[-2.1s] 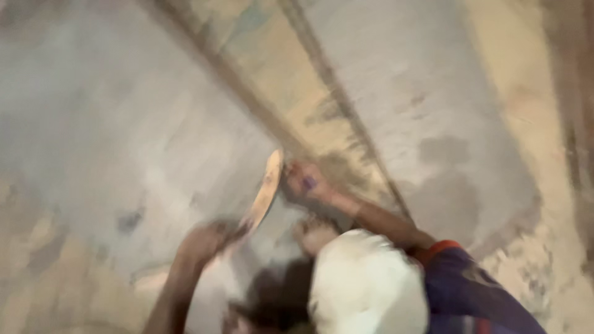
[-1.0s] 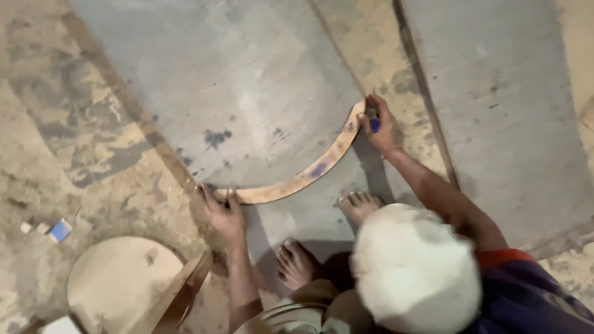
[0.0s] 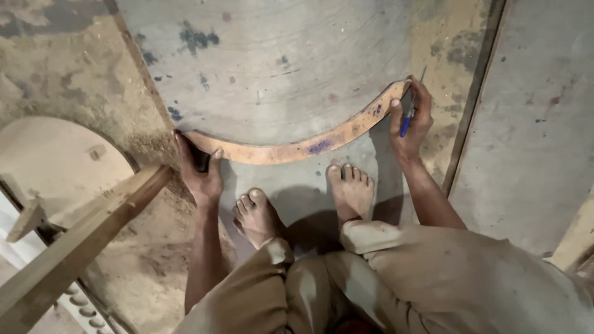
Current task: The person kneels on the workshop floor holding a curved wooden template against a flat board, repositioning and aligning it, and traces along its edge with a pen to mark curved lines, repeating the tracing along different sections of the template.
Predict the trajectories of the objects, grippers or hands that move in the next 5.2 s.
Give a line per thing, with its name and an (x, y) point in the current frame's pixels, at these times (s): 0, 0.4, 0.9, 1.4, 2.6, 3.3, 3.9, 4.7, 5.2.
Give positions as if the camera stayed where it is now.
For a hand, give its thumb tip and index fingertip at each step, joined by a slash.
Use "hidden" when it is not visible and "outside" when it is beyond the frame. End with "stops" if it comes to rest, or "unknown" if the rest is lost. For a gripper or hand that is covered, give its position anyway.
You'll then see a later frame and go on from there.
curved wooden template: (297, 151) (296, 154) (300, 153) (305, 150) (300, 153) (301, 152) (307, 150) (310, 154) (314, 153)
blue-capped pen: (410, 111) (410, 119) (412, 116) (416, 112) (414, 114) (414, 111) (416, 115) (288, 120) (210, 117)
left hand: (218, 151)/(178, 135) (218, 152)/(176, 136) (222, 152)/(181, 136) (230, 149)/(188, 133) (224, 153)/(187, 136) (230, 149)/(194, 137) (335, 189)/(324, 152) (343, 183)/(332, 156) (342, 187)/(342, 159)
right hand: (397, 100)/(415, 81) (396, 107)/(412, 88) (398, 105)/(415, 85) (400, 103)/(418, 83) (396, 104)/(416, 83) (394, 102)/(415, 83) (397, 106)/(419, 85) (271, 127)/(266, 118) (203, 130)/(200, 127)

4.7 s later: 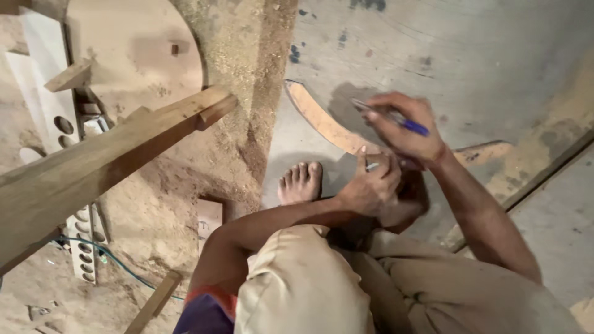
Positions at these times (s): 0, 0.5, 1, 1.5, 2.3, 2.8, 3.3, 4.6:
curved wooden template: (381, 156) (378, 155) (380, 155) (374, 152) (376, 151) (378, 147) (374, 145) (382, 150)
blue-capped pen: (394, 117) (319, 73) (366, 130) (477, 140) (555, 145) (437, 190) (419, 213) (337, 183)
left hand: (397, 197)/(401, 168) (390, 199)/(405, 175) (395, 203)/(405, 177) (369, 198)/(393, 162) (374, 198)/(394, 159) (373, 159)/(382, 151) (400, 154)/(390, 143) (401, 146)/(400, 146)
right hand: (376, 115)/(372, 104) (305, 83)/(303, 78) (353, 133)/(353, 127) (466, 150)/(463, 144) (531, 144)/(532, 137) (435, 174)/(441, 156) (406, 186)/(405, 172) (340, 163)/(338, 146)

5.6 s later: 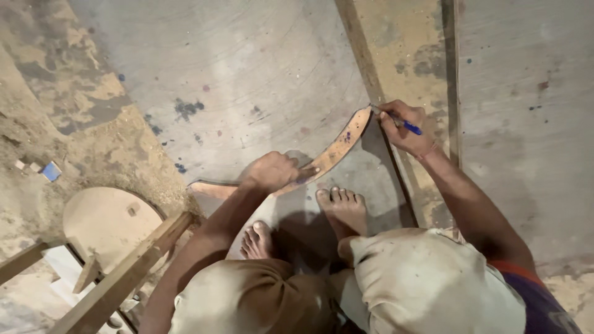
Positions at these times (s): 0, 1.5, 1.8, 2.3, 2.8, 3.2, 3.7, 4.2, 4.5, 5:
curved wooden template: (297, 180) (292, 184) (289, 176) (280, 175) (280, 166) (287, 163) (288, 166) (293, 186) (296, 195) (299, 195)
blue-capped pen: (397, 120) hidden hidden (363, 176) (370, 107) (372, 111) (380, 114) (383, 140) (389, 147) (391, 150)
left hand: (292, 171)/(316, 168) (310, 193)/(319, 176) (317, 203)/(320, 197) (320, 236)/(321, 224) (338, 233)/(338, 225) (218, 175)/(197, 163) (215, 173)/(186, 166) (232, 199)/(193, 190) (240, 208)/(199, 199) (246, 208)/(203, 199)
right hand: (382, 114)/(383, 108) (353, 229)/(346, 220) (346, 220)/(340, 211) (347, 171)/(344, 159) (353, 106)/(373, 83) (355, 108)/(372, 85) (360, 110)/(375, 87) (366, 131)/(378, 113) (371, 139)/(383, 121) (371, 142)/(385, 123)

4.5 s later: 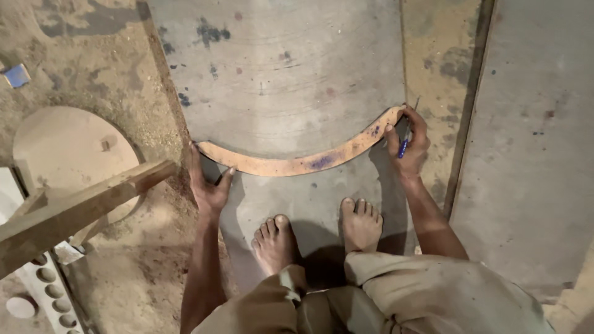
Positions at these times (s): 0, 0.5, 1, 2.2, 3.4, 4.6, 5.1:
blue-capped pen: (407, 137) (407, 141) (408, 138) (407, 139) (408, 135) (387, 151) (221, 127)
left hand: (234, 170)/(193, 147) (239, 172)/(196, 150) (243, 168)/(195, 142) (239, 172)/(196, 147) (242, 168)/(194, 143) (327, 204)/(312, 165) (321, 194)/(312, 166)
right hand: (390, 126)/(406, 109) (390, 129)/(408, 113) (386, 125)/(404, 108) (386, 129)/(408, 111) (380, 129)/(406, 108) (370, 131)/(367, 113) (211, 139)/(210, 137)

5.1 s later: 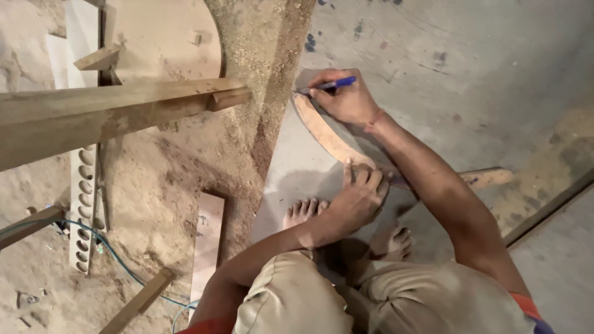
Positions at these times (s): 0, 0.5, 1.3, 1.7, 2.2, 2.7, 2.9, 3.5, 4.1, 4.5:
blue-capped pen: (329, 85) (343, 116) (527, 159) (556, 159) (457, 219) (425, 232) (348, 210) (294, 120) (405, 219) (510, 209)
left hand: (378, 201)/(387, 172) (374, 199)/(385, 171) (365, 200)/(382, 168) (364, 200)/(380, 169) (371, 176)/(383, 166) (399, 173)/(391, 154) (411, 176)/(391, 156) (421, 174)/(400, 160) (396, 176)/(382, 159) (372, 148)/(397, 170)
right hand: (313, 92)/(311, 89) (330, 116)/(326, 111) (505, 169)/(498, 161) (526, 168)/(525, 160) (454, 200)/(464, 182) (413, 207)/(419, 192) (345, 188)/(344, 174) (298, 119)/(299, 102) (401, 215)/(402, 193) (499, 192)/(498, 186)

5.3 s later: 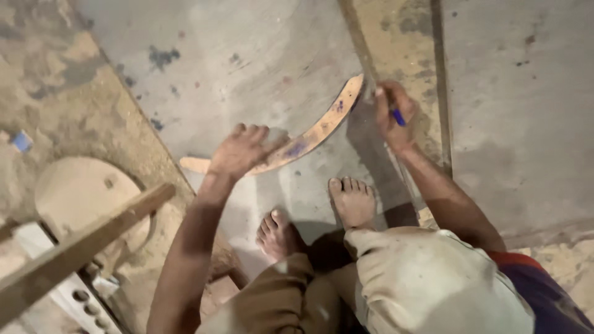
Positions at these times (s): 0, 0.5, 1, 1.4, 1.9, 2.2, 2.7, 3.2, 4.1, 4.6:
curved wooden template: (281, 156) (279, 158) (290, 178) (291, 177) (292, 176) (293, 175) (295, 175) (293, 178) (297, 174) (300, 175)
blue-capped pen: (393, 109) (378, 100) (385, 124) (385, 123) (384, 123) (383, 120) (386, 120) (387, 125) (384, 123) (226, 154)
left hand: (257, 160)/(281, 137) (209, 167)/(175, 163) (229, 191)/(189, 183) (229, 192)/(190, 184) (230, 192)/(190, 182) (233, 190)/(192, 181) (234, 192)/(195, 181) (231, 191)/(193, 184) (331, 202)/(309, 172) (332, 207)/(309, 174)
right hand: (377, 93)/(377, 88) (361, 91)/(368, 73) (368, 115)/(377, 97) (368, 114)/(377, 97) (369, 113)/(377, 96) (366, 113)/(375, 95) (371, 112)/(377, 94) (366, 118)/(378, 96) (368, 114)/(381, 93) (219, 169)/(214, 166)

